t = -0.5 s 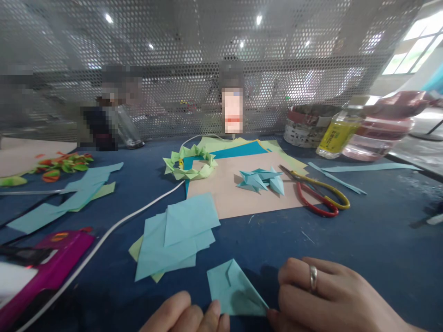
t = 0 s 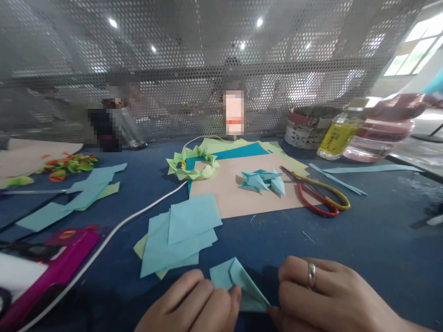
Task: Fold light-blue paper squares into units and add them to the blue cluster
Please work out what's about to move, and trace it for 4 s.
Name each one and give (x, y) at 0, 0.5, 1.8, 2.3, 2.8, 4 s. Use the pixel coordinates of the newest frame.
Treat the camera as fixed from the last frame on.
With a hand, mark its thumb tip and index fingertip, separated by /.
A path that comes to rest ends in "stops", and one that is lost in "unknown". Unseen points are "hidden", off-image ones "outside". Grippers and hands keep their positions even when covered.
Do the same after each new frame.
light-blue folded paper unit: (242, 288) (240, 290) hidden (251, 303) (253, 300) (251, 296)
right hand: (279, 282)/(292, 324) (284, 284)/(294, 331) (268, 294)/(259, 306) (259, 316)/(263, 315) (262, 303)/(277, 319) (270, 309)/(263, 302)

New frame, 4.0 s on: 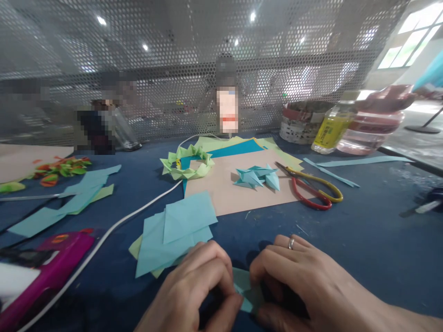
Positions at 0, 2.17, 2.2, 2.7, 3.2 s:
light-blue folded paper unit: (246, 290) (240, 292) (240, 292) (247, 302) (239, 297)
left hand: (221, 287)/(226, 302) (224, 283)/(233, 265) (228, 283)/(233, 264) (231, 292)/(232, 296) (219, 294)/(232, 272)
right hand: (265, 301)/(257, 294) (262, 283)/(257, 286) (262, 282)/(256, 286) (257, 281)/(256, 291) (263, 280)/(256, 293)

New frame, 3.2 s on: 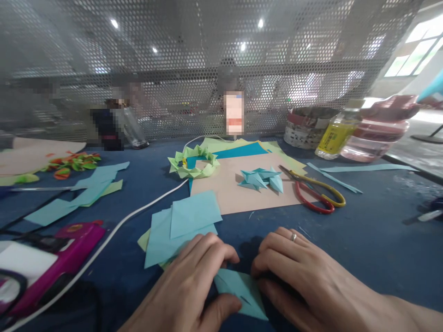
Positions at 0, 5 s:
light-blue folded paper unit: (242, 292) (252, 298)
right hand: (266, 278)/(259, 289) (255, 276)/(245, 268)

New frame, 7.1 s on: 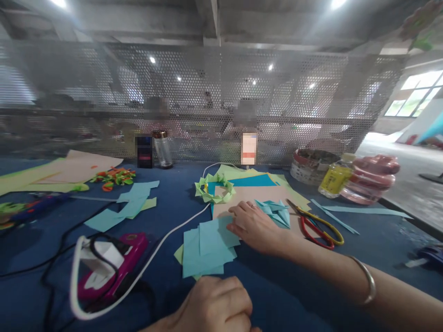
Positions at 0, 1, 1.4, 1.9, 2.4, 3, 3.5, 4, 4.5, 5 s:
light-blue paper square: (217, 234) (261, 284) (258, 274) (258, 264) (258, 271) (258, 272) (260, 280) (259, 285) (258, 284) (255, 284)
left hand: (260, 314)/outside (259, 267)/(248, 268) (254, 260)/(247, 266) (248, 248)/(259, 269) (260, 268)/(257, 273) (258, 262)/(257, 275) (259, 273)/(256, 289) (258, 273)/(255, 289) (261, 303)/(256, 287) unknown
right hand: (228, 226)/(228, 215) (276, 246)/(269, 243) (275, 278)/(264, 269) (274, 254)/(289, 267) (273, 262)/(289, 276) (272, 260)/(284, 267) (267, 276)/(263, 266) (267, 278)/(272, 283) (268, 283)/(276, 284) (264, 280)/(275, 285)

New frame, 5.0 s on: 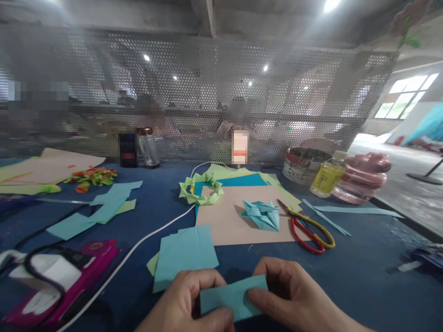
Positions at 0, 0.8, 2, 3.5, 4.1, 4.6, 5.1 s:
light-blue paper square: (234, 299) (242, 307) (233, 287) (241, 277) (238, 294) (237, 304) (237, 304)
right hand: (244, 295)/(258, 299) (255, 330)/(244, 302) (248, 298)/(246, 269) (259, 281)/(255, 265) (261, 279)/(248, 261) (267, 283)/(239, 275) (261, 290)/(251, 311)

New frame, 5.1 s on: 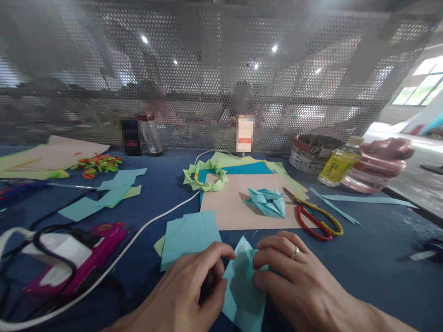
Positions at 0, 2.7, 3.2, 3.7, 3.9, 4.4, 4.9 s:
light-blue paper square: (244, 286) (238, 271) (240, 275) (242, 278) (242, 279) (241, 286) (243, 283)
right hand: (268, 274)/(257, 293) (257, 298)/(254, 290) (258, 304)/(251, 284) (277, 295)/(255, 284) (275, 293)/(259, 290) (255, 327)/outside outside

